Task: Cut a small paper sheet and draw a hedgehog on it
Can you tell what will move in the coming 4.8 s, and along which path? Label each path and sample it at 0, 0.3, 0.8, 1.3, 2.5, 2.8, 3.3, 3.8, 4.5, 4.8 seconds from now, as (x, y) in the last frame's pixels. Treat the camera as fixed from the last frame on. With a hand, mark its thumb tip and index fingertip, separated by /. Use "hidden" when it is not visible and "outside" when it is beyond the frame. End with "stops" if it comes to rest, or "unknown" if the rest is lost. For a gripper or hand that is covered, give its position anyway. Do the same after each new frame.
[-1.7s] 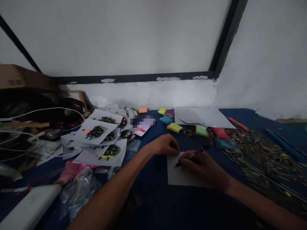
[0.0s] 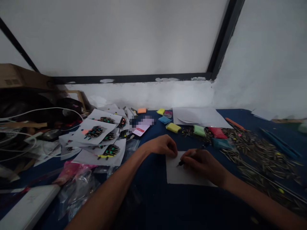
black pen: (191, 156) (191, 155) (192, 155) (192, 155) (194, 153) (194, 152) stops
right hand: (181, 156)/(185, 169) (181, 156)/(185, 169) (182, 156)/(185, 169) (183, 155)/(185, 168) (185, 153)/(187, 166) (185, 152)/(187, 165) (186, 151)/(187, 164) stops

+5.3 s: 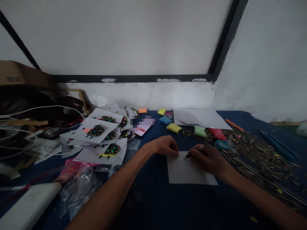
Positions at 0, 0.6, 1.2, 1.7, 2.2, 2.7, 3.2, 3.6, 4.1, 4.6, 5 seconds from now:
black pen: (198, 150) (199, 150) (200, 149) (204, 149) (206, 150) (210, 151) (215, 152) (217, 154) (218, 155) (220, 156) (221, 158)
right hand: (188, 150)/(191, 161) (189, 148)/(193, 162) (191, 148)/(194, 161) (193, 148)/(198, 161) (195, 148)/(200, 162) (198, 150)/(203, 165) (202, 151)/(209, 171) (203, 153)/(211, 172) (204, 154)/(212, 174) (207, 156)/(212, 172) (206, 157)/(212, 170)

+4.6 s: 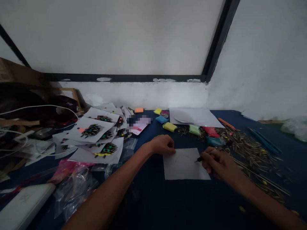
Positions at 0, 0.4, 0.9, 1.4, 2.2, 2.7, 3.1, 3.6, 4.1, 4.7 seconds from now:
black pen: (213, 152) (213, 154) (213, 154) (212, 156) (189, 159) stops
left hand: (173, 151)/(171, 153) (173, 151)/(172, 153) (173, 152)/(172, 153) (173, 152)/(172, 153) (173, 151)/(171, 152) (173, 151)/(171, 152) (173, 151)/(171, 153) (168, 154)/(171, 154) (166, 160)/(172, 155) (166, 167)/(171, 155)
right hand: (200, 152)/(205, 167) (200, 153)/(205, 165) (200, 155)/(206, 166) (200, 155)/(207, 169) (177, 159)/(176, 164) (175, 158)/(175, 162) (174, 158)/(174, 163) (174, 158)/(176, 164) (174, 158)/(176, 164) (176, 158)/(177, 166)

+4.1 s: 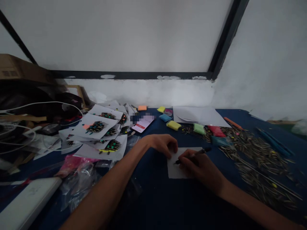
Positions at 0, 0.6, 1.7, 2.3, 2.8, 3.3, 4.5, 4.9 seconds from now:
black pen: (193, 156) (194, 157) (196, 156) (198, 156) (200, 158) (205, 157) (211, 150) (214, 147)
left hand: (169, 158)/(176, 154) (170, 166)/(175, 154) (170, 166)/(175, 154) (170, 166)/(176, 154) (170, 167)/(175, 154) (170, 167)/(175, 153) (170, 166)/(176, 154) (171, 161)/(175, 154)
right hand: (179, 157)/(180, 163) (180, 157)/(182, 165) (183, 157)/(188, 168) (186, 158)/(190, 166) (190, 160)/(195, 167) (196, 159)/(201, 167) (202, 155)/(208, 162) (202, 150)/(207, 160)

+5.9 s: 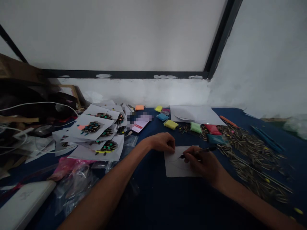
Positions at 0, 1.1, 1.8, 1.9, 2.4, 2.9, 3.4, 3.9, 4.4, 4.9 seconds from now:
black pen: (197, 153) (199, 156) (207, 149) (207, 149) (209, 147) (215, 148) (212, 147) (210, 147) (210, 148) (208, 155)
small white paper sheet: (186, 162) (186, 162) (186, 162) (186, 162) (187, 162) (183, 154) stops
left hand: (172, 153)/(173, 152) (172, 153)/(173, 152) (174, 152)/(174, 146) (174, 151)/(174, 145) (173, 148)/(174, 148) (171, 142)/(172, 143) (178, 146)/(182, 145) (176, 147)/(182, 146) stops
right hand: (185, 153)/(184, 158) (186, 158)/(190, 167) (195, 148)/(197, 161) (194, 147)/(194, 159) (198, 142)/(195, 152) (199, 147)/(202, 155) (200, 148)/(205, 160) (198, 149)/(202, 159) (198, 149)/(200, 160) (191, 154)/(193, 163)

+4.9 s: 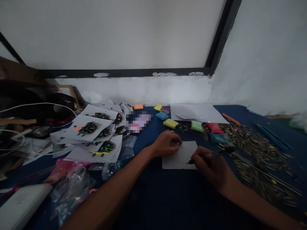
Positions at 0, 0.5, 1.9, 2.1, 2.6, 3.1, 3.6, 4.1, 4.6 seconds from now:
black pen: (210, 156) (204, 157) stops
right hand: (192, 155)/(194, 164) (187, 156)/(190, 165) stops

